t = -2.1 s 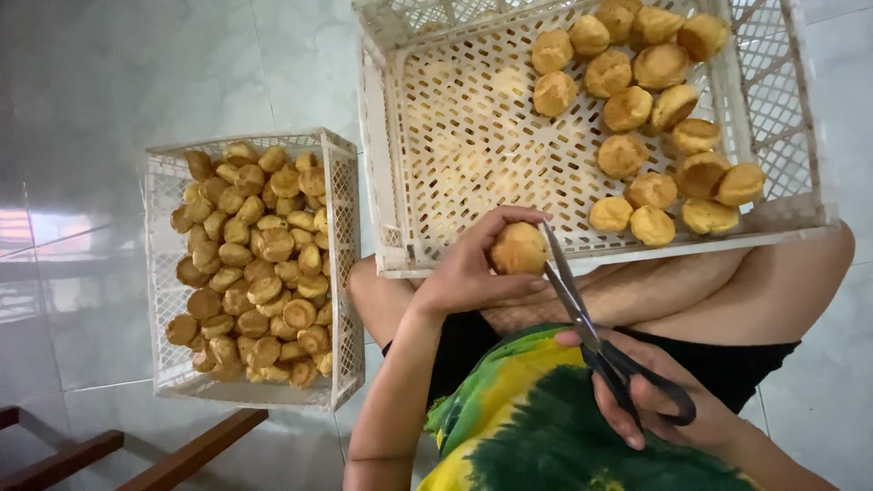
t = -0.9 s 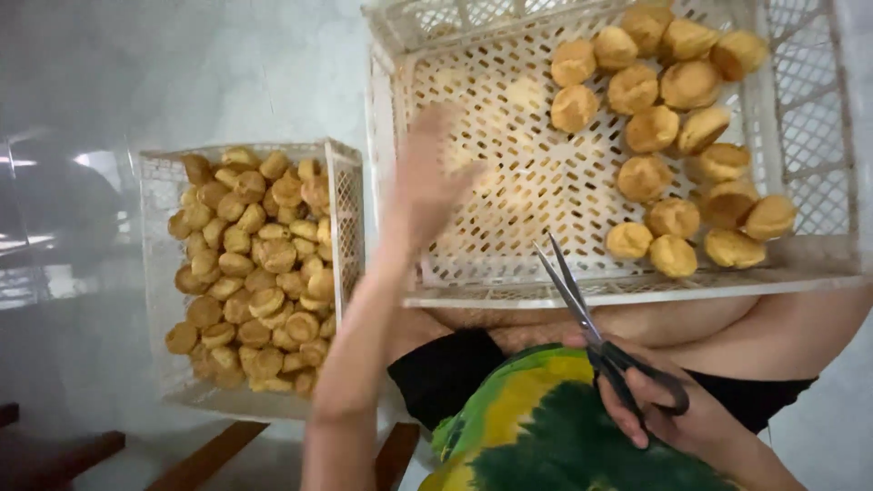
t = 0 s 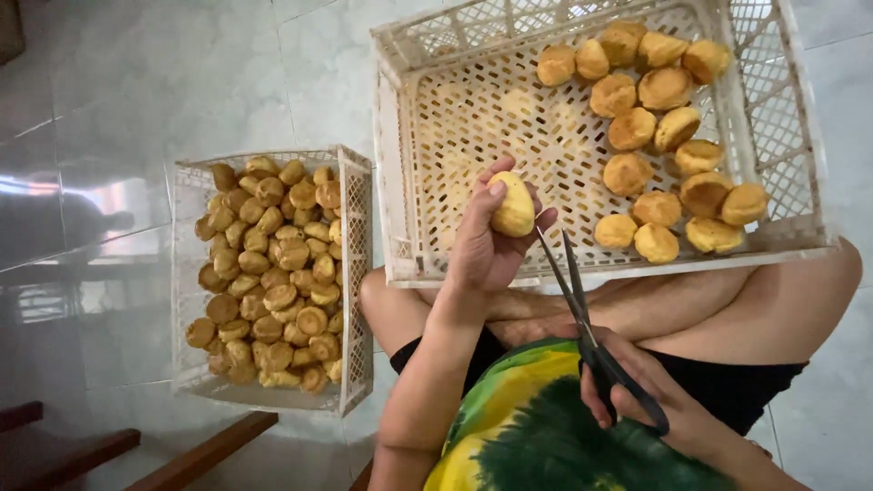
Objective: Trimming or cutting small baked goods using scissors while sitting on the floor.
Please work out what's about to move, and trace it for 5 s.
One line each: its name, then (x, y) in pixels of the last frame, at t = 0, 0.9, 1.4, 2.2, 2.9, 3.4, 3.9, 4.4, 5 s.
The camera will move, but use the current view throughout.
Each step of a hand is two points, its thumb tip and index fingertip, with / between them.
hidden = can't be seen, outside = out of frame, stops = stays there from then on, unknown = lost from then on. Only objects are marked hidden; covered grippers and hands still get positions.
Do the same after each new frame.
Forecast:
black-handled scissors: (591, 344) (589, 355) (587, 356) (635, 338) (589, 348) (584, 357) (587, 356) (597, 356) (599, 349)
round golden pastry: (510, 203) (533, 248) (528, 263) hidden hidden hidden hidden hidden hidden
round golden pastry: (626, 173) (626, 173) (626, 173) (635, 174) (511, 209) (514, 230) (534, 251) (521, 248) (538, 250)
left hand: (500, 188)/(506, 161) (537, 245)/(541, 211) (535, 297)/(549, 223) (616, 182)/(621, 165) (479, 174)/(506, 157) (494, 202)/(519, 202) (521, 229)/(536, 221) (546, 272)/(536, 217) (556, 286)/(556, 228)
right hand: (609, 383)/(561, 328) (610, 398)/(559, 341) (625, 392)/(559, 349) (675, 366)/(604, 332) (604, 388)/(561, 332) (597, 398)/(557, 337) (594, 402)/(560, 338) (648, 389)/(565, 349) (646, 377)/(565, 340)

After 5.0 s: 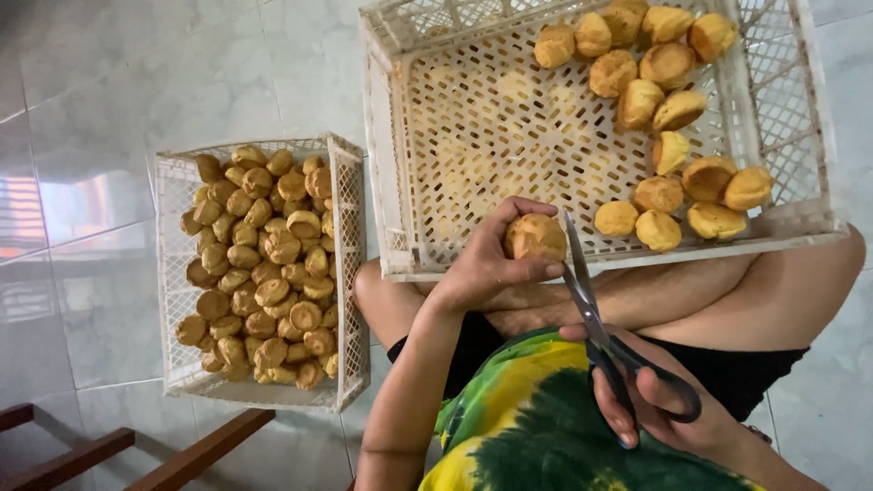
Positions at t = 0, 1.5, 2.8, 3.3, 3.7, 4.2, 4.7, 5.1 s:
black-handled scissors: (600, 338) (685, 316) (580, 353) (575, 343) (588, 351) (579, 355) (606, 321) (652, 321)
small yellow pastry: (668, 151) (630, 163) (506, 216) (525, 241) (516, 249) (497, 264) hidden hidden
round golden pastry: (554, 46) (554, 46) (554, 46) (554, 46) (554, 46) (554, 46) (554, 46) (529, 103)
left hand: (555, 276)/(553, 217) (627, 165)/(623, 133) (492, 204)/(500, 182) (528, 236)/(527, 209) (532, 279)/(534, 205) (508, 304)/(523, 220) (480, 135)/(444, 70) (540, 100)/(540, 44)
right hand: (649, 365)/(565, 330) (699, 345)/(649, 311) (606, 394)/(552, 340) (592, 374)/(548, 326) (644, 386)/(558, 344) (623, 394)/(555, 362) (645, 346)/(582, 318) (680, 340)/(618, 311)

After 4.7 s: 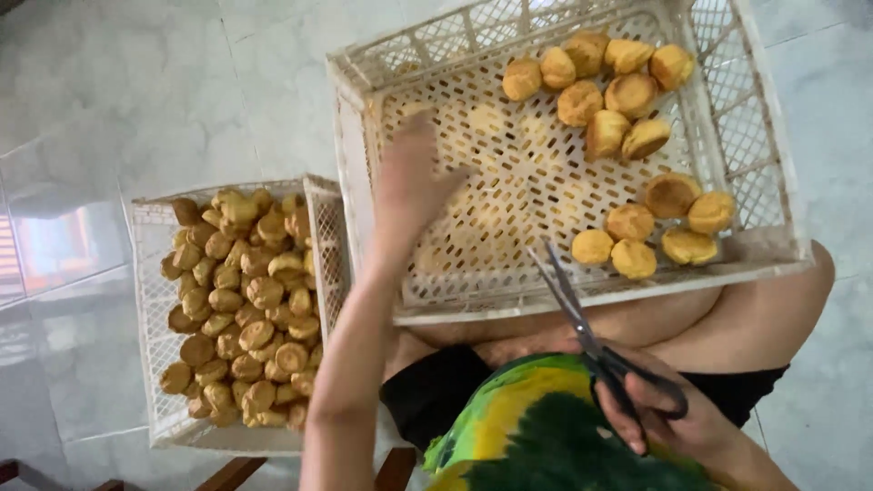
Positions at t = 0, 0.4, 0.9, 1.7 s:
black-handled scissors: (593, 349) (637, 347) (567, 372) (563, 380)
round golden pastry: (521, 79) (502, 137) (469, 242) (497, 286)
left hand: (461, 171)/(422, 112) (516, 131)/(513, 80) (453, 220)/(466, 209) (497, 275)/(500, 251)
right hand: (631, 374)/(570, 346) (665, 366)/(605, 337) (601, 410)/(536, 355) (581, 427)/(535, 369)

